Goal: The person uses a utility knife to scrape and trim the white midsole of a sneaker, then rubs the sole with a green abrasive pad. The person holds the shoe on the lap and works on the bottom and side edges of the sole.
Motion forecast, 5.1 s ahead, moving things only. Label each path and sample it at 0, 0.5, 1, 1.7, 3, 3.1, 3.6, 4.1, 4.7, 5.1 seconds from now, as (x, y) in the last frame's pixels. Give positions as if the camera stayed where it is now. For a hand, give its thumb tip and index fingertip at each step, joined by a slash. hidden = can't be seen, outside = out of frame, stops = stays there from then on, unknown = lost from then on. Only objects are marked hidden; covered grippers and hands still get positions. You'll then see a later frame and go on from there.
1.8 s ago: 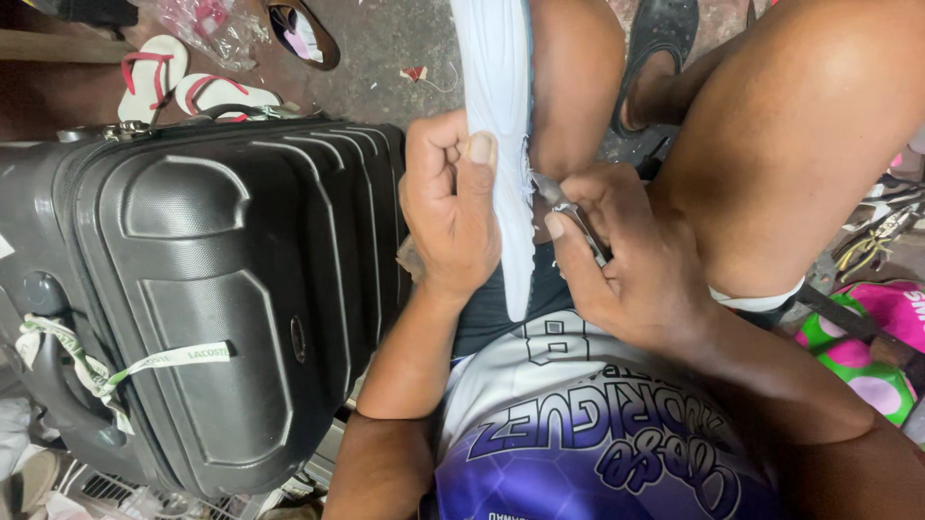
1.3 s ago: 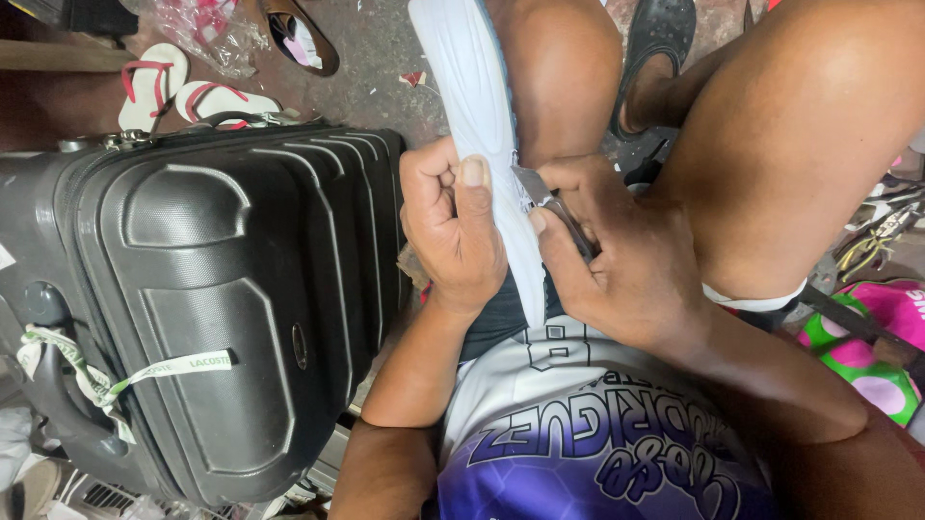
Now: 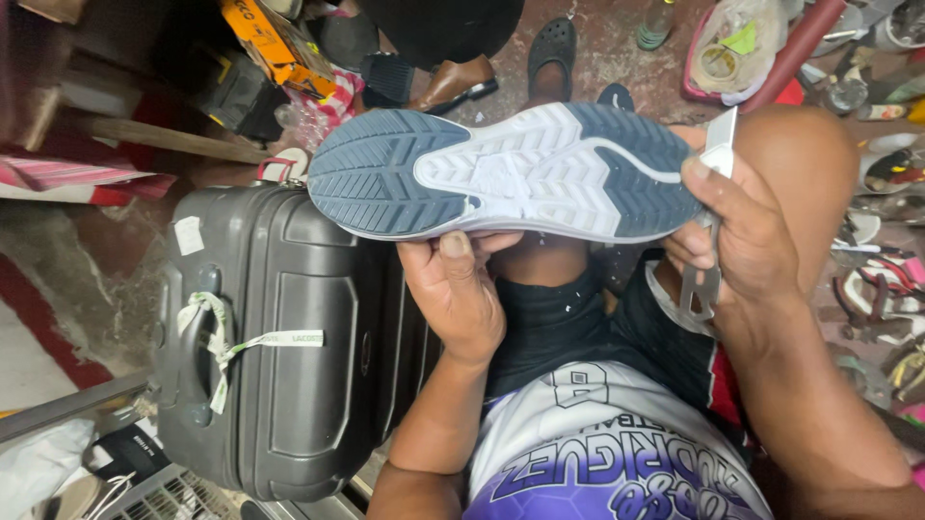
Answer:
white and blue-gray sneaker sole: (499, 176) (582, 168) (624, 172) (639, 163) (658, 152) (660, 147) (668, 157) (662, 159) (622, 160) (542, 119)
metal utility knife: (708, 217) (787, 164) (837, 164) hidden (782, 214) (756, 213) (737, 216) (738, 213) (738, 215) (710, 255)
left hand: (450, 238)/(443, 200) (544, 249)/(536, 204) (598, 215)/(590, 198) (589, 159)/(585, 156) (631, 137)/(644, 115) (636, 139)/(646, 113) (647, 151)/(656, 125) (643, 148)/(648, 127) (584, 140)/(594, 111) (523, 178)/(547, 120)
right hand: (697, 161)/(656, 150) (752, 109)/(703, 111) (757, 72)/(772, 93) (791, 86)/(795, 113) (746, 206)/(763, 192) (734, 210)/(747, 197) (716, 206)/(729, 192) (717, 200)/(728, 194) (732, 221)/(723, 218) (627, 263)/(676, 204)

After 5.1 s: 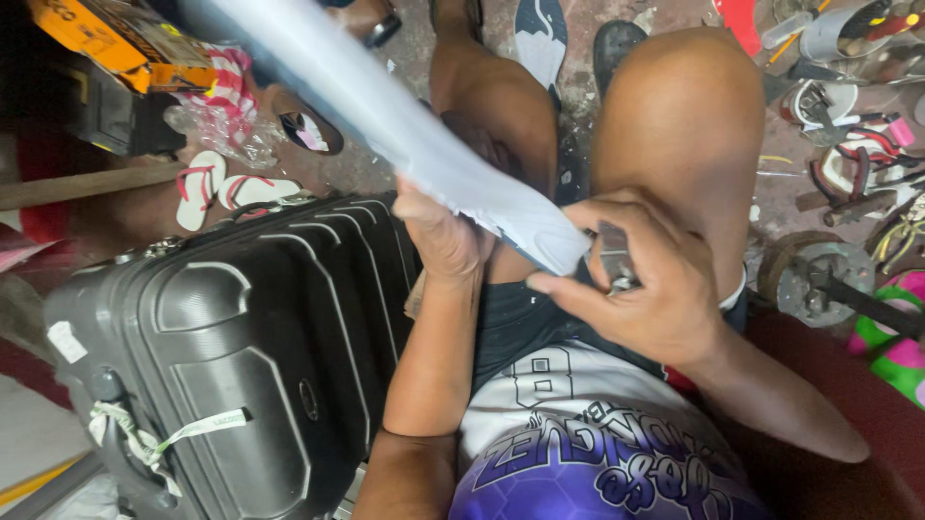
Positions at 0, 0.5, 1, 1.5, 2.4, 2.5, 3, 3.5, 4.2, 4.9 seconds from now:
white and blue-gray sneaker sole: (397, 133) (455, 216) (517, 197) (515, 152) (519, 139) stops
metal utility knife: (616, 257) (666, 221) (653, 182) (666, 192) (582, 169) (581, 167) (573, 160) stops
left hand: (395, 211)/(422, 109) (281, 265)/(288, 189) (487, 226)/(474, 176) (509, 216)/(487, 201) (500, 150)/(515, 154) (500, 150)/(515, 154) (502, 150)/(516, 154) (500, 151)/(515, 155) (500, 154)/(515, 165) (502, 155)/(518, 163)
right hand: (534, 276)/(567, 208) (605, 248)/(613, 179) (602, 223)/(580, 159) (678, 168)/(652, 154) (561, 165)/(573, 162) (560, 165)/(573, 159) (555, 158)/(565, 154) stops

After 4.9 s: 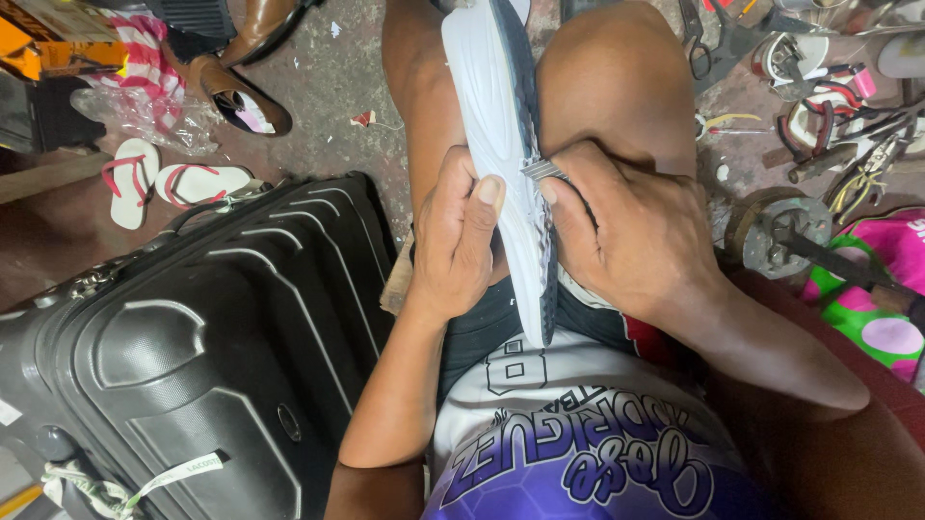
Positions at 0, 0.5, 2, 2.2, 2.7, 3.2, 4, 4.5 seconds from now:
metal utility knife: (562, 183) (559, 189) (563, 191) (563, 188) (553, 191) (548, 193) (546, 197) (551, 188)
right hand: (549, 186)/(558, 178) (546, 193)/(564, 189) (550, 196)/(567, 189) (549, 192)/(565, 184) (543, 203)/(565, 192) (542, 207)/(567, 197) (543, 209)/(565, 202) (548, 201)/(570, 193)

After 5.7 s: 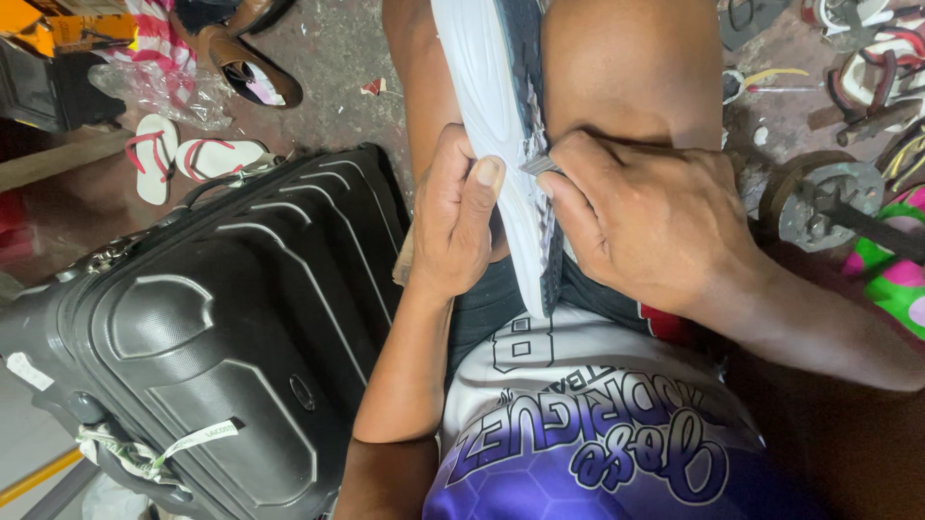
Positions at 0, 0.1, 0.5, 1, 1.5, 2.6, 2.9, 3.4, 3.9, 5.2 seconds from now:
white and blue-gray sneaker sole: (504, 139) (503, 139) (505, 139) (503, 142) (504, 142) (508, 146) (510, 148) (506, 149) (504, 155) (433, 216)
metal utility knife: (548, 168) (547, 168) (543, 174) (538, 178) (540, 185) (542, 200) (544, 204) (542, 209) (555, 208) (548, 220)
left hand: (487, 159)/(503, 160) (486, 158)/(502, 157) (484, 162)/(503, 160) (484, 163)/(503, 160) (484, 163)/(503, 165) (485, 166)/(504, 164) (488, 166)/(504, 164) (485, 169)/(500, 171) (484, 180)/(502, 170) (467, 263)/(471, 233)
right hand: (544, 183)/(572, 175) (546, 183)/(573, 174) (544, 190)/(572, 182) (544, 198)/(570, 184) (544, 206)/(574, 189) (556, 219)/(577, 199) (561, 220)/(573, 204) (551, 228)/(579, 210) (564, 226)/(566, 208) (554, 253)/(589, 233)

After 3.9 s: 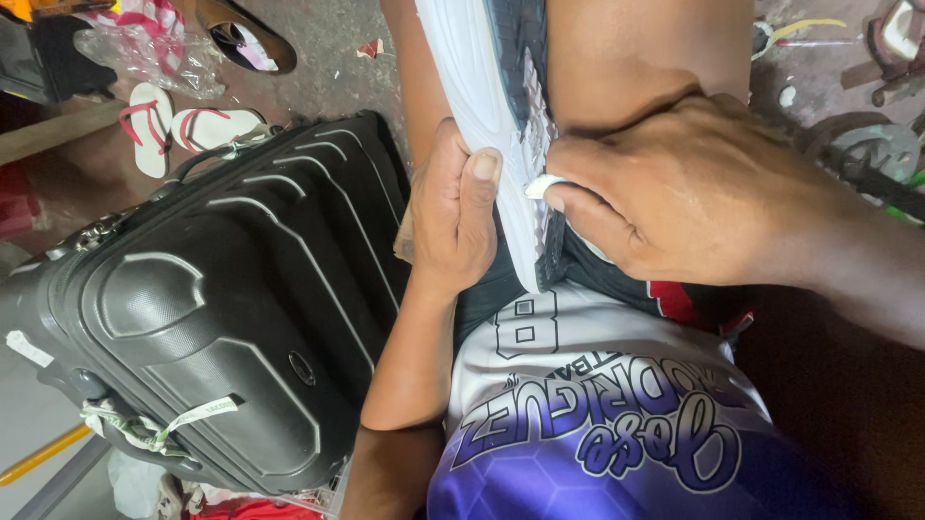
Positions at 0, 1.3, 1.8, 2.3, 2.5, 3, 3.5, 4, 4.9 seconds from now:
white and blue-gray sneaker sole: (503, 126) (429, 194) (448, 192) (458, 200) (456, 198) (447, 195) (457, 200) (449, 199) (445, 219)
metal utility knife: (558, 183) (549, 196) (564, 249) (549, 251) (525, 237) (552, 258) (533, 248) (544, 252) (526, 249)
left hand: (481, 153)/(501, 142) (465, 243)/(469, 212) (471, 245)/(471, 202) (490, 246)/(498, 216) (486, 243)/(497, 214) (477, 243)/(482, 211) (487, 246)/(499, 211) (482, 244)/(496, 211) (452, 265)/(477, 243)
right hand: (568, 202)/(570, 183) (556, 231)/(594, 209) (542, 254)/(534, 212) (537, 261)/(534, 232) (531, 261)/(533, 238) (540, 267)/(552, 260) (531, 267)/(530, 243) (526, 260)/(549, 262) (506, 265)/(522, 239)

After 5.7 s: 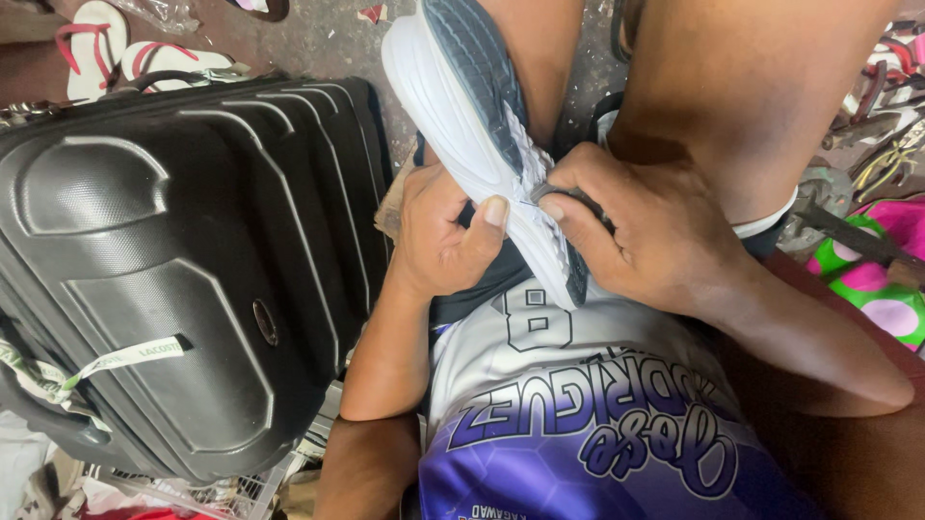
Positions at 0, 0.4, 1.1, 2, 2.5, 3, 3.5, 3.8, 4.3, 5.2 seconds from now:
white and blue-gray sneaker sole: (491, 152) (504, 154) (516, 156) (529, 162) (533, 163) (535, 164) (536, 161) (545, 165) (553, 166) (565, 167)
metal utility knife: (575, 199) (573, 200) (566, 203) (566, 216) (572, 223) (578, 226) (611, 232) (631, 228) (642, 235) hidden
left hand: (502, 202)/(512, 182) (510, 194)/(522, 172) (516, 195)/(526, 177) (524, 203)/(536, 182) (529, 201)/(539, 185) (530, 205)/(538, 192) (540, 210)/(546, 192) (550, 219)/(560, 201) (551, 222)/(561, 204) (527, 175)/(566, 175)
right hand: (547, 206)/(561, 192) (558, 209)/(578, 196) (565, 220)/(574, 198) (576, 235)/(584, 204) (583, 242)/(597, 218) (586, 244)/(605, 224) (579, 249)/(599, 229) (591, 253)/(634, 251) (594, 257)/(643, 254) (663, 171)/(680, 212)

